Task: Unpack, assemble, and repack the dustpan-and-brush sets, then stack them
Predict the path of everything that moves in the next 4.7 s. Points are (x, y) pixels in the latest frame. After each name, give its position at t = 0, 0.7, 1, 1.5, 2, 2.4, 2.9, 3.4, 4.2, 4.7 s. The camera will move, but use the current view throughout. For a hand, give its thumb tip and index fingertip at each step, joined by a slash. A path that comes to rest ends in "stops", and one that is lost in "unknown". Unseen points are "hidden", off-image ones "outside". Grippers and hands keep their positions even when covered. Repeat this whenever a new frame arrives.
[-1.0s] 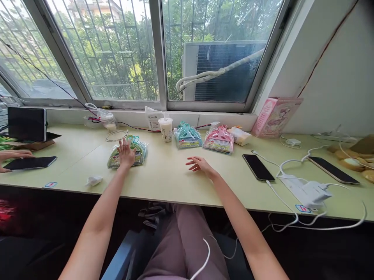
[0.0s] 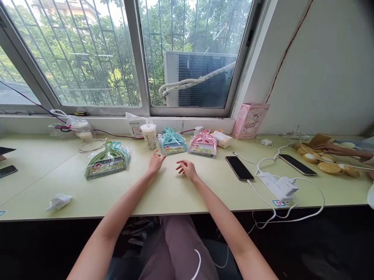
teal dustpan: (172, 142) (168, 150) (186, 150) (176, 157) (169, 150) (174, 151) (177, 153) (185, 152) (180, 152) (169, 151)
teal hand brush: (172, 141) (168, 149) (171, 152) (176, 156) (169, 150) (174, 151) (177, 153) (185, 151) (181, 151) (170, 153)
colorful paper label: (174, 149) (168, 158) (176, 159) (172, 166) (171, 158) (177, 160) (181, 162) (188, 159) (185, 160) (195, 162)
clear plastic bag: (172, 142) (168, 151) (185, 151) (176, 159) (170, 153) (173, 154) (175, 155) (155, 146) (152, 167) (152, 167)
left hand: (165, 156)/(159, 152) (160, 152)/(160, 154) (174, 158)/(175, 154) (167, 155)/(168, 155) (160, 152)/(161, 152) (165, 153)/(166, 153) (162, 152)/(169, 154) (142, 152)/(150, 148) (167, 151)/(169, 149) (157, 149)/(163, 148)
right hand: (180, 164)/(176, 165) (180, 165)/(176, 161) (184, 163)/(178, 155) (176, 169)/(172, 169) (176, 166)/(176, 168) (184, 157)/(184, 158) (185, 158)/(187, 158) (193, 156)/(195, 154) (191, 157)/(192, 153) (206, 161)/(209, 155)

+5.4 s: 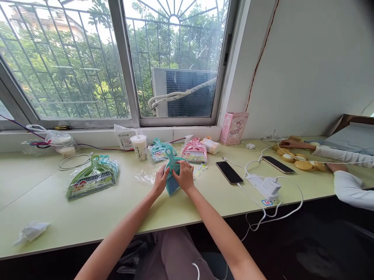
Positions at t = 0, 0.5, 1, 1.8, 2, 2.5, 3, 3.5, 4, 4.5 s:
teal dustpan: (174, 169) (171, 166) (190, 193) (187, 189) (182, 180) (174, 176) (180, 176) (178, 178) (182, 180) (170, 162)
teal hand brush: (173, 176) (196, 181) (217, 186) (217, 188) (218, 179) (188, 179) (180, 175) (178, 177) (182, 179) (171, 163)
colorful paper label: (200, 170) (200, 170) (200, 170) (200, 170) (200, 170) hidden hidden hidden (202, 169) (195, 176)
left hand: (170, 167)/(173, 166) (161, 161)/(164, 163) (180, 179)/(181, 178) (177, 178)/(178, 177) (171, 170)/(171, 170) (172, 166)/(174, 168) (174, 167)/(175, 166) (174, 168)/(175, 166) (178, 176)/(179, 172) (166, 166)/(164, 161)

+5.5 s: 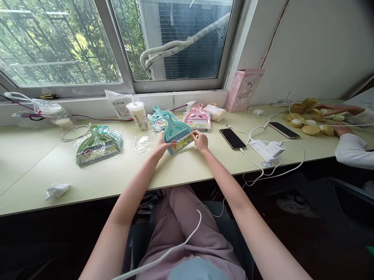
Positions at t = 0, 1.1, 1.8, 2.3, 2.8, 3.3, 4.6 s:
teal dustpan: (178, 133) (184, 128) (187, 128) (192, 125) (204, 123) (198, 124) (187, 126)
teal hand brush: (178, 133) (184, 127) (187, 127) (192, 124) (204, 122) (198, 123) (187, 125)
colorful paper label: (182, 143) (190, 134) (192, 133) (196, 130) (206, 129) (201, 129) (193, 131)
clear plastic bag: (144, 143) (143, 143) (146, 142) (157, 135) (177, 137) (175, 139) (171, 140)
left hand: (177, 143)/(170, 128) (165, 138)/(165, 133) (172, 146)/(169, 138) (171, 145)/(180, 144) (166, 135)/(169, 130) (163, 144)/(159, 138) (158, 141)/(160, 139)
right hand: (190, 133)/(190, 135) (188, 135)/(189, 135) (192, 135)/(192, 134) (196, 132)/(197, 132) (205, 130)/(206, 130) (200, 132)/(201, 131) (193, 133)/(193, 132)

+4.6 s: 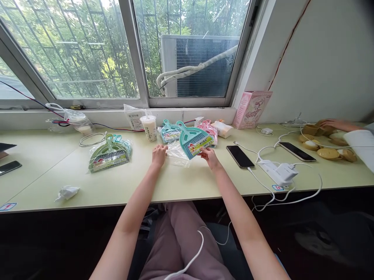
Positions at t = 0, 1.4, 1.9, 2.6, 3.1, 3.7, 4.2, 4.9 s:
teal dustpan: (195, 141) (188, 147) (190, 143) (188, 141) (186, 142) (189, 142) (193, 144) (195, 148)
teal hand brush: (195, 139) (188, 145) (190, 142) (188, 140) (186, 141) (189, 141) (193, 143) (195, 147)
colorful paper label: (200, 145) (195, 150) (196, 148) (193, 148) (191, 149) (194, 149) (198, 153) (198, 155)
clear plastic bag: (178, 153) (172, 135) (179, 133) (184, 132) (182, 134) (186, 134) (191, 134) (196, 138)
left hand: (165, 153)/(168, 151) (168, 145)/(169, 146) (156, 140)/(153, 136) (177, 144)/(181, 140) (184, 150)/(177, 139) (186, 152)/(179, 140) (190, 156)/(181, 141) (192, 158)/(183, 143)
right hand: (200, 147)/(200, 147) (195, 152)/(195, 151) (195, 149)/(195, 149) (191, 149)/(193, 151) (192, 150)/(193, 151) (203, 144)/(202, 141) (203, 144)/(203, 142) (206, 142)/(203, 143)

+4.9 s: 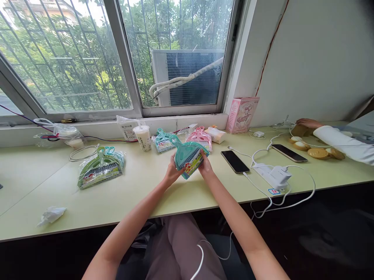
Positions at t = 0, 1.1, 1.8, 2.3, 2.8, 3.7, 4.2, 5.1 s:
teal dustpan: (190, 156) (192, 149) (197, 145) (205, 145) (212, 146) (206, 143) (199, 145) (198, 145)
teal hand brush: (190, 156) (192, 148) (197, 144) (205, 144) (212, 144) (206, 142) (199, 145) (198, 144)
colorful paper label: (193, 163) (196, 154) (203, 152) (208, 152) (214, 152) (209, 150) (203, 153) (201, 152)
clear plastic bag: (190, 146) (190, 142) (196, 142) (205, 142) (212, 143) (206, 140) (199, 144) (198, 144)
left hand: (187, 167)/(177, 152) (188, 158)/(187, 148) (192, 161)/(200, 159) (193, 154)/(192, 151) (204, 164)/(201, 173) (194, 153)/(194, 149) (193, 152)/(191, 149) (193, 153)/(190, 148)
right hand: (200, 150)/(197, 151) (193, 155)/(196, 152) (199, 153)/(202, 151) (208, 149)/(208, 149) (214, 150)/(214, 149) (207, 149)/(208, 146) (201, 153)/(202, 148) (197, 153)/(200, 148)

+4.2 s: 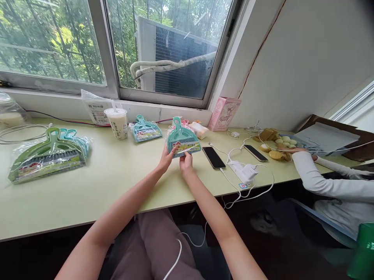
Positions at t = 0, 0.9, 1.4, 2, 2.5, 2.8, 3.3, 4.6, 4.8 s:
teal dustpan: (182, 140) (182, 140) (182, 140) (184, 139) (180, 141) (181, 142) (175, 142) (149, 154) (149, 152)
teal hand brush: (182, 139) (182, 139) (182, 139) (184, 138) (180, 140) (181, 141) (175, 141) (149, 153) (149, 151)
colorful paper label: (186, 148) (184, 147) (184, 147) (186, 147) (182, 148) (182, 150) (175, 148) (149, 161) (149, 159)
clear plastic bag: (182, 138) (182, 139) (182, 140) (184, 139) (180, 141) (181, 143) (175, 143) (149, 160) (148, 156)
left hand: (176, 147)/(174, 143) (176, 147)/(172, 142) (176, 147)/(172, 142) (178, 147)/(177, 145) (177, 148)/(175, 144) (179, 151)/(177, 147) (172, 153)/(170, 149) (143, 162)/(145, 155) (143, 162)/(145, 158)
right hand: (184, 148)/(185, 144) (180, 148)/(183, 143) (190, 146)/(188, 143) (191, 145)/(191, 142) (188, 146)/(187, 143) (188, 148)/(188, 145) (183, 148)/(181, 146) (165, 163)/(158, 157) (165, 160)/(158, 157)

